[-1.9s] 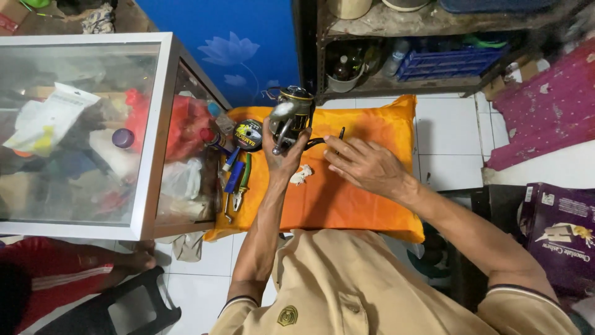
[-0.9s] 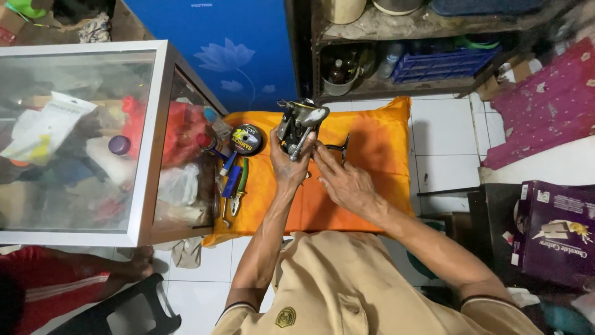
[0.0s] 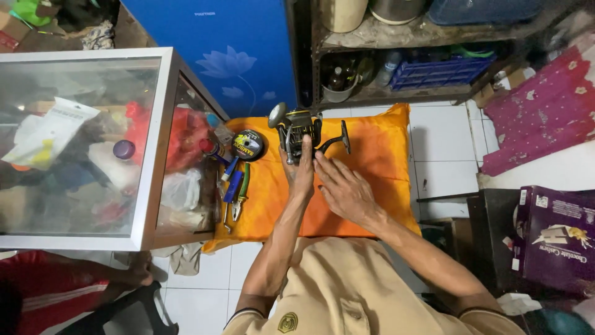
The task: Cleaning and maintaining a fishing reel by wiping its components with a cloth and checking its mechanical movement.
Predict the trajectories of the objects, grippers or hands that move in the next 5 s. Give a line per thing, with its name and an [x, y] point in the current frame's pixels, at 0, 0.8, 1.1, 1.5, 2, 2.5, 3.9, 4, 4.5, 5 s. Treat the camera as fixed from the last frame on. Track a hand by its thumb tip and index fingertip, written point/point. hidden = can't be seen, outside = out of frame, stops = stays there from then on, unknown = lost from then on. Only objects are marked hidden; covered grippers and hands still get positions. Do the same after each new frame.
black and gold fishing reel: [301, 136] [303, 138] [306, 140] [315, 148] [312, 155] [313, 160] [306, 163] [307, 164] [308, 164] [313, 166]
left hand: [310, 140]/[298, 141] [319, 144]/[298, 137] [321, 147]/[300, 140] [322, 149]/[312, 151] [319, 156]/[312, 160] [321, 160]/[314, 163] [322, 168]/[300, 162] [322, 169]/[299, 162] [326, 170]/[303, 162] [326, 171]/[309, 165]
right hand: [322, 186]/[313, 165] [349, 155]/[357, 135] [347, 142]/[344, 143] [351, 161]/[345, 162] [344, 172]/[337, 167] [345, 182]/[337, 171] [345, 183]/[346, 162] [346, 186]/[347, 162] [345, 183]/[344, 166] [330, 189]/[331, 180]

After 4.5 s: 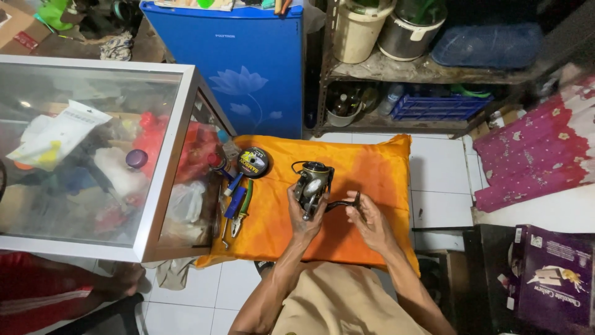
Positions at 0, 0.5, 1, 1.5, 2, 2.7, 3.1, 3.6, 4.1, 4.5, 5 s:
black and gold fishing reel: [314, 187] [319, 189] [320, 188] [318, 177] [320, 175] [319, 172] [314, 166] [313, 171] [309, 171] [313, 175] [311, 175]
left hand: [332, 195]/[310, 185] [332, 197]/[316, 188] [337, 195]/[314, 185] [339, 187]/[316, 178] [338, 185]/[317, 173] [309, 188]/[318, 167] [316, 178]/[312, 175] [321, 186]/[312, 185] [319, 180]/[309, 182] [331, 185]/[311, 184] [305, 174]/[316, 176]
right hand: [349, 209]/[349, 192] [334, 214]/[335, 204] [359, 201]/[357, 190] [337, 188]/[345, 175] [336, 195]/[346, 170] [333, 206]/[349, 185] [331, 200]/[341, 179] [330, 201]/[337, 181] [328, 204]/[325, 188] [323, 198]/[327, 184] [336, 195]/[331, 188]

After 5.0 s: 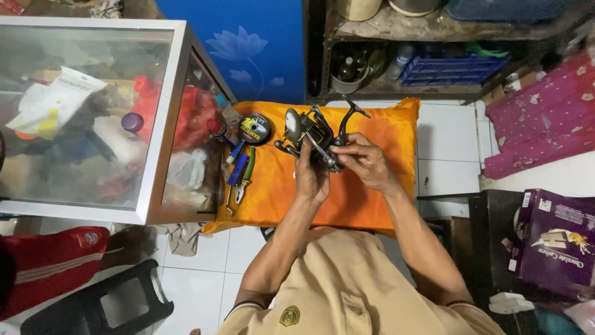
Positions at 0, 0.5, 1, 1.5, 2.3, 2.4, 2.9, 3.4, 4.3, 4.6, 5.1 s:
left hand: [307, 135]/[319, 138] [307, 126]/[322, 127] [313, 129]/[320, 131] [314, 135]/[321, 135] [318, 131]/[321, 136] [319, 132]/[322, 135] [312, 123]/[323, 124] [315, 133]/[321, 132] [322, 137]/[325, 131] [327, 132]/[327, 127] [318, 127]/[325, 131]
right hand: [340, 157]/[335, 150] [332, 165]/[335, 143] [332, 163]/[325, 154] [325, 159]/[333, 132] [337, 146]/[335, 137] [337, 145]/[337, 138] [336, 153]/[334, 133] [338, 153]/[335, 136] [341, 152]/[343, 145] [338, 149]/[342, 143] [329, 157]/[335, 135]

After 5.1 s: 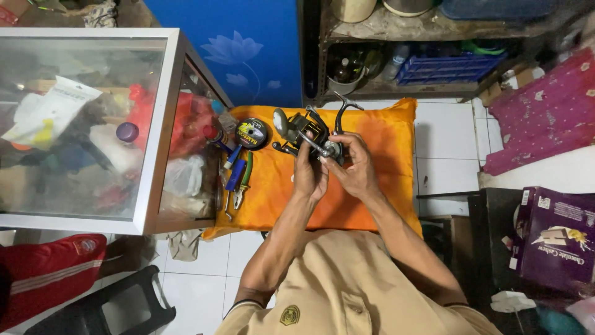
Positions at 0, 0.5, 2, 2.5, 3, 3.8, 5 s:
left hand: [313, 131]/[320, 133] [310, 140]/[316, 138] [307, 137]/[308, 134] [304, 140]/[306, 138] [303, 141]/[313, 140] [303, 140]/[310, 136] [299, 134]/[315, 133]
right hand: [325, 159]/[330, 137] [329, 160]/[327, 141] [328, 164]/[331, 153] [328, 164]/[327, 148] [336, 147]/[330, 130] [332, 147]/[342, 137] [342, 153]/[340, 146]

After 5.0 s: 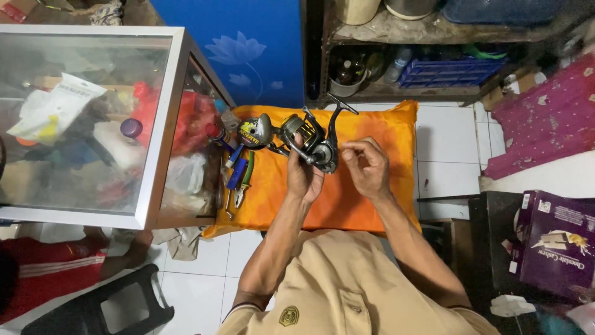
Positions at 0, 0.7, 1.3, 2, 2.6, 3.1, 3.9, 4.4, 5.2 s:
left hand: [301, 131]/[316, 130] [292, 125]/[315, 127] [288, 123]/[319, 123] [292, 125]/[316, 127] [294, 119]/[316, 128] [294, 137]/[329, 130] [296, 141]/[329, 132] [294, 135]/[325, 130] [296, 137]/[319, 133]
right hand: [343, 150]/[341, 143] [319, 166]/[333, 135] [317, 170]/[326, 148] [319, 170]/[327, 143] [321, 172]/[331, 144] [315, 174]/[325, 153] [317, 173]/[319, 165] [320, 172]/[322, 158] [322, 170]/[327, 158]

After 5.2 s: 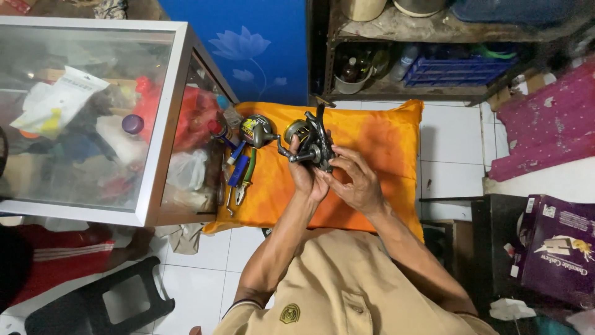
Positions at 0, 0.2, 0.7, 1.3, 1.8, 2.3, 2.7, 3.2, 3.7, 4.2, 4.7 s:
left hand: [298, 136]/[321, 133] [293, 129]/[319, 129] [288, 122]/[315, 124] [285, 127]/[305, 126] [293, 136]/[303, 134] [297, 137]/[301, 135] [297, 139]/[299, 134] [299, 138]/[305, 136] [302, 138]/[305, 134] [305, 138]/[305, 135] [310, 136]/[309, 136]
right hand: [322, 171]/[328, 160] [322, 170]/[329, 147] [323, 163]/[331, 142] [323, 163]/[328, 153] [330, 153]/[335, 145] [332, 156]/[336, 142] [334, 153]/[337, 144] [334, 160]/[340, 145] [336, 162]/[341, 146] [336, 163]/[341, 150] [339, 159]/[341, 151]

